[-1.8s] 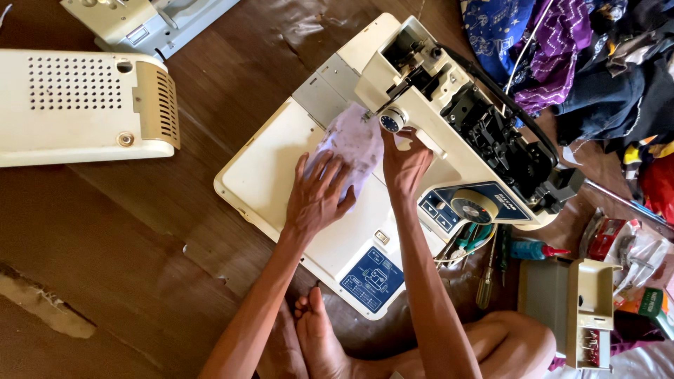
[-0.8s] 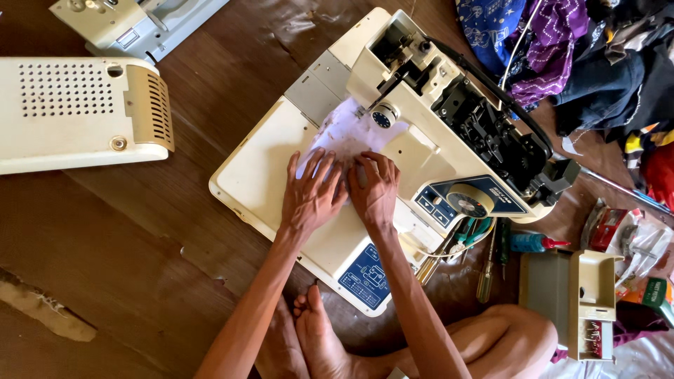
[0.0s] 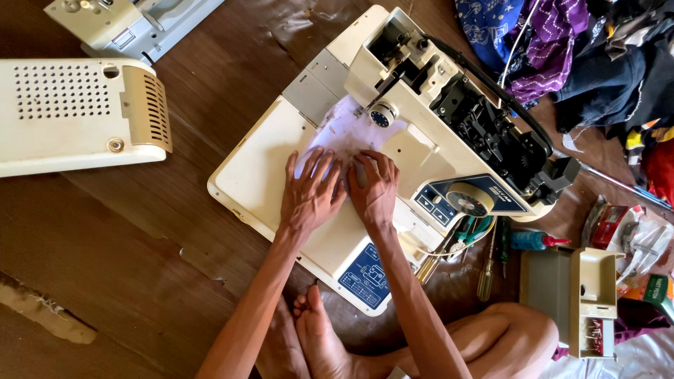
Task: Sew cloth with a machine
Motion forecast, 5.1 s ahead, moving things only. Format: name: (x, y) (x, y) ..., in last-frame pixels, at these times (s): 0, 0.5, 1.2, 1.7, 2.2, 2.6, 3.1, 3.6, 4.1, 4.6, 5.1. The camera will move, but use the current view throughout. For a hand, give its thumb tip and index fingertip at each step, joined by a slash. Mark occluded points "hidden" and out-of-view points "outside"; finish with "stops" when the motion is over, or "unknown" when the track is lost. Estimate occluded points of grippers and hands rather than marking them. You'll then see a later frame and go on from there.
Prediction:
left hand: (338, 181)/(338, 162) (338, 180)/(340, 162) (337, 180)/(339, 161) (338, 179)/(339, 161) (336, 178)/(338, 159) (337, 178)/(338, 158) (337, 178)/(339, 157) (339, 178)/(339, 155) (341, 178)/(340, 152) (343, 180)/(342, 149) (347, 182)/(343, 147)
right hand: (351, 166)/(355, 158) (353, 166)/(356, 158) (353, 165)/(356, 158) (356, 179)/(359, 171) (390, 213)/(411, 197) (391, 214)/(408, 199) (393, 214)/(407, 201) (386, 217)/(401, 205) (387, 217)/(401, 205) (386, 217)/(402, 202) (394, 163)/(417, 128)

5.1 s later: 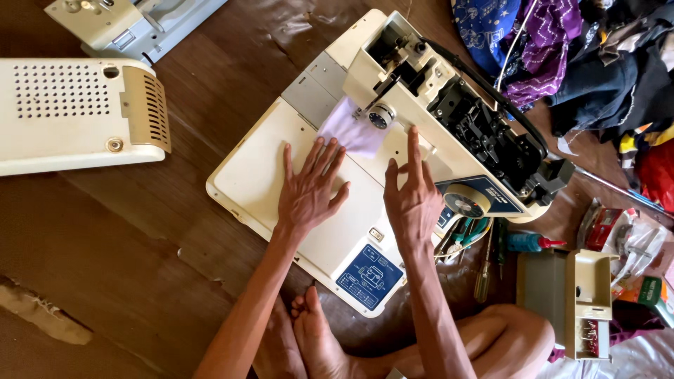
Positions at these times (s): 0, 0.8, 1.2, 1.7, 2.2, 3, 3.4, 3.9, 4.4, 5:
right hand: (394, 163)/(417, 129) (407, 160)/(407, 134) (395, 166)/(415, 131) (376, 131)/(388, 129) (374, 125)/(388, 127) (406, 127)/(398, 129) (402, 128)/(394, 139) (395, 126)/(387, 140) (397, 127)/(388, 138) (403, 125)/(407, 131)

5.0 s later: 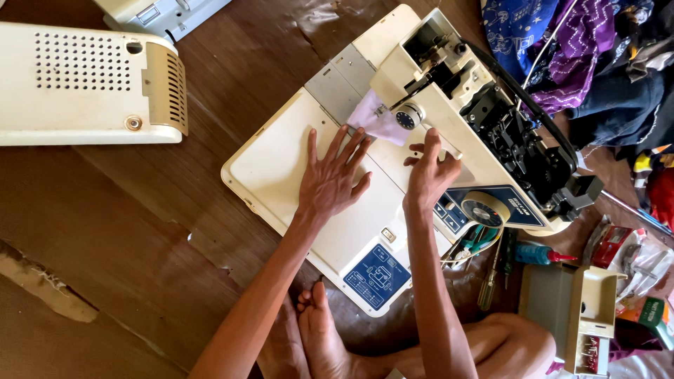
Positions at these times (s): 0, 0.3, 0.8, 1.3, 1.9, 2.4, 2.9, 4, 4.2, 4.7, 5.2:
pale lavender cloth scrap: (375, 118) (377, 117) (375, 118) (376, 119) (378, 119) (371, 133) (371, 138) (350, 230) (338, 228) (329, 227) (331, 225)
left hand: (369, 175)/(369, 140) (369, 175)/(369, 140) (368, 175)/(370, 141) (370, 174)/(370, 141) (372, 175)/(371, 141) (368, 176)/(370, 142) (361, 170)/(363, 152) (319, 210)/(315, 193) (372, 230)/(371, 208) (397, 237)/(405, 212) (400, 236)/(407, 212)
right hand: (434, 129)/(434, 135) (430, 132)/(430, 137) (437, 132)/(435, 140) (438, 130)/(433, 140) (427, 132)/(425, 124) (441, 145)/(438, 126) (428, 144)/(425, 128) (408, 236)/(414, 217) (425, 253)/(421, 243) (407, 252)/(403, 238) (404, 249)/(401, 236)

